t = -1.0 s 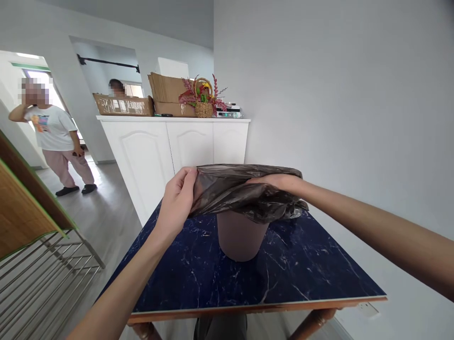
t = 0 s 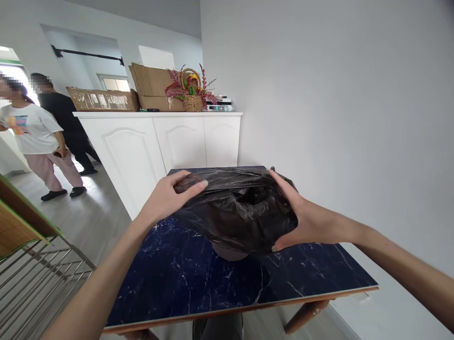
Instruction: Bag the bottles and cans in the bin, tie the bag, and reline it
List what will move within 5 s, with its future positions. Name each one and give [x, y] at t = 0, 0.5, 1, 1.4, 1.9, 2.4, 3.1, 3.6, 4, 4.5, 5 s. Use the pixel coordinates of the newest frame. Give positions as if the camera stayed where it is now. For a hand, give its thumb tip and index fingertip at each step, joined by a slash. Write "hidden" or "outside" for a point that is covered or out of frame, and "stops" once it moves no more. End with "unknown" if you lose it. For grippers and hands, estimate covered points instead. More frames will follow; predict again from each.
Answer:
black bin liner: [234, 208] [236, 203] [235, 204] [237, 207] [237, 209] [236, 210] [306, 224] [337, 215] stops
pink waste bin: [233, 221] [233, 221] [233, 221] [233, 221] [233, 221] [235, 215] [301, 232] [331, 221] stops
left hand: [203, 179]/[198, 183] [208, 182]/[204, 190] [194, 180]/[199, 171] [229, 248]/[207, 200] [213, 256]/[198, 211] [212, 254]/[197, 212] [196, 226]/[193, 214] [198, 227]/[196, 217] [202, 229]/[201, 225] [200, 213]/[200, 219] [202, 217]/[198, 225]
right hand: [273, 243]/[271, 169] [262, 163]/[246, 170] [279, 184]/[265, 179] [276, 199]/[265, 192] [263, 239]/[266, 215] [269, 213]/[263, 192] [345, 243]/[327, 235] [350, 234]/[344, 216] [246, 233]/[243, 233] [234, 213]/[233, 218] [233, 212]/[233, 219]

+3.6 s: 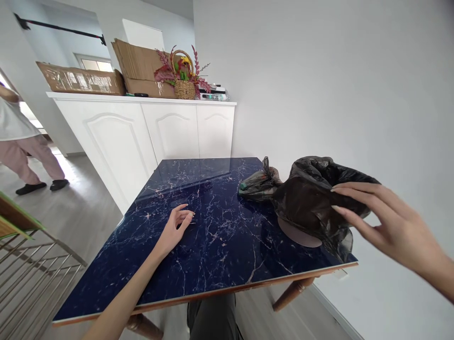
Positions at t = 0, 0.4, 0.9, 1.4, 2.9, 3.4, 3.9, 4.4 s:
filled black trash bag: [260, 185] [260, 185] [260, 185] [260, 185] [260, 185] [242, 177] [250, 179] [234, 177]
left hand: [190, 214]/[188, 205] [194, 217]/[193, 213] [192, 201]/[192, 207] [194, 205]/[190, 213] [200, 215]/[196, 222] stops
right hand: [337, 212]/[331, 196] [238, 219]/[236, 219] [227, 201]/[226, 207] [226, 200]/[225, 207] [230, 199]/[229, 205] [257, 188]/[259, 180] [260, 188]/[265, 183] [248, 189]/[248, 185]

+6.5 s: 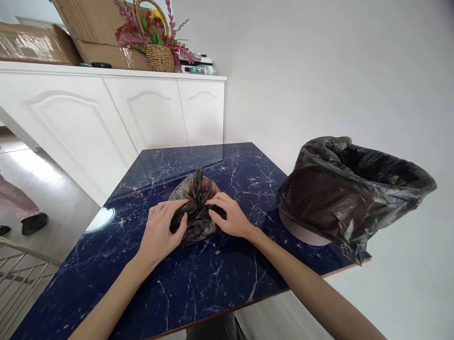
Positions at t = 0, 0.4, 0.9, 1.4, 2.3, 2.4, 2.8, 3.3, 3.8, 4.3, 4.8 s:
left hand: [186, 216]/[190, 203] [186, 214]/[185, 219] [190, 215]/[188, 203] [189, 215]/[184, 219] [168, 203]/[167, 208] [155, 197]/[155, 205] [181, 213]/[179, 199] [186, 227]/[179, 242] [179, 213]/[175, 221] [165, 206]/[161, 188] [164, 205]/[165, 200]
right hand: [210, 211]/[204, 208] [210, 209]/[208, 209] [213, 203]/[211, 205] [216, 200]/[213, 203] [217, 197]/[224, 199] [227, 186]/[232, 192] [222, 195]/[228, 180] [259, 175]/[253, 199] [219, 198]/[229, 211] [203, 231]/[197, 214] [208, 221]/[206, 199]

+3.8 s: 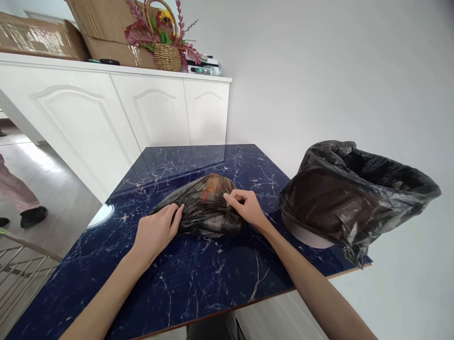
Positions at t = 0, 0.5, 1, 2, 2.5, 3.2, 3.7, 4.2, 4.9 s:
filled black trash bag: [204, 205] [197, 201] [195, 197] [194, 194] [185, 191] [185, 193] [185, 193] [190, 192] [187, 200]
clear bottle with teal cap: hidden hidden [192, 212] [166, 195] [66, 201] [84, 202] stops
left hand: [183, 210]/[178, 218] [169, 202]/[166, 184] [169, 202]/[169, 197] [142, 185]/[155, 190] [23, 171]/[32, 177] [111, 193]/[41, 178] [170, 216]/[171, 204] [175, 197]/[176, 191] [176, 208]/[165, 198]
right hand: [224, 196]/[232, 209] [206, 228]/[200, 212] [210, 219]/[210, 198] [213, 212]/[212, 191] [216, 211]/[211, 196] [207, 221]/[195, 209] [215, 209]/[204, 201] [218, 204]/[216, 189] [220, 201]/[221, 186]

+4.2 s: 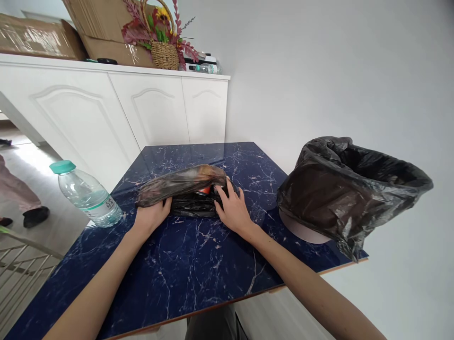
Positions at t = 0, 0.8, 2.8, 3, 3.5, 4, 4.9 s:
filled black trash bag: [188, 190] [185, 198] [192, 209] [187, 209] [194, 208] [195, 213] [187, 215]
clear bottle with teal cap: hidden [179, 202] [32, 227] stops
orange soda can: [204, 191] [204, 191] hidden hidden [204, 192] [141, 200] [114, 189]
left hand: [174, 194]/[175, 189] [174, 205]/[163, 195] [173, 263]/[194, 245] [205, 234]/[215, 220] [198, 198]/[213, 187] [147, 202]/[141, 172] [143, 189]/[144, 193]
right hand: [216, 201]/[214, 187] [218, 199]/[219, 184] [226, 193]/[222, 188] [227, 192]/[223, 184] [225, 190]/[225, 182] [231, 188]/[231, 185] [231, 191]/[227, 185]

